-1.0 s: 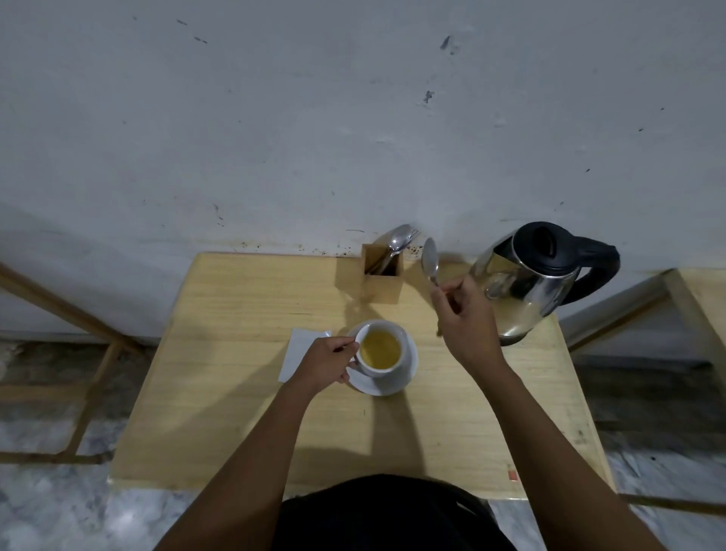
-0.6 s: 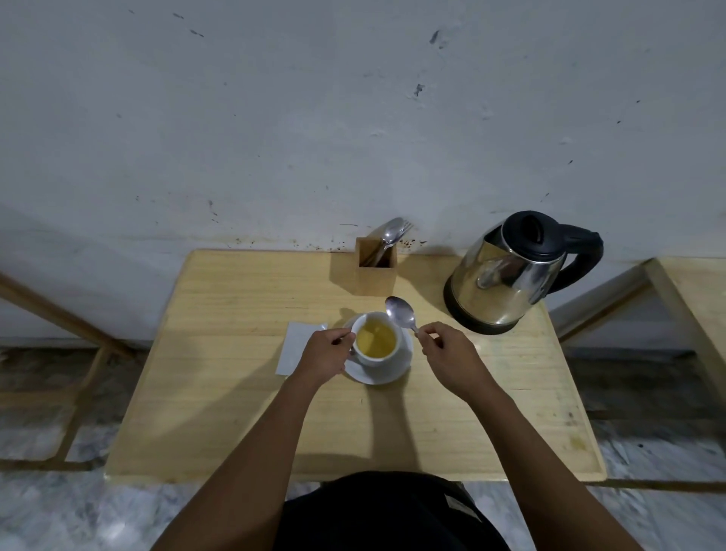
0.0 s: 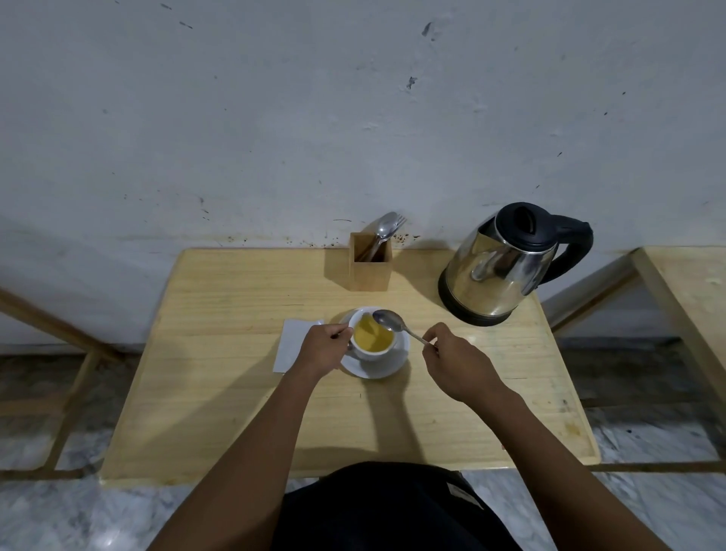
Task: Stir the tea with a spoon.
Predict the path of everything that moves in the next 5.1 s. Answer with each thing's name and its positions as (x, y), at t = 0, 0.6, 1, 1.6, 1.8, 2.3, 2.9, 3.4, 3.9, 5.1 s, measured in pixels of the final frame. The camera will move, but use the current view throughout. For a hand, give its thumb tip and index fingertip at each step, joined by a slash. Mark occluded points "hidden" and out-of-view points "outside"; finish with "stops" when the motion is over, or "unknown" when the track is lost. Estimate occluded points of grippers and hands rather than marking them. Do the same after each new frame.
metal spoon: (406, 331) (380, 329) (384, 332) (387, 334) (378, 327) (383, 336) (387, 336) (405, 323) (409, 325) (431, 345)
right hand: (428, 343)/(427, 338) (388, 316)/(391, 322) (393, 316)/(398, 312) (394, 320)/(399, 314) (385, 317)/(388, 317) (389, 320)/(394, 310) (396, 323)/(401, 317) (423, 333)/(414, 324) (427, 339)/(418, 333) (440, 360)/(438, 362)

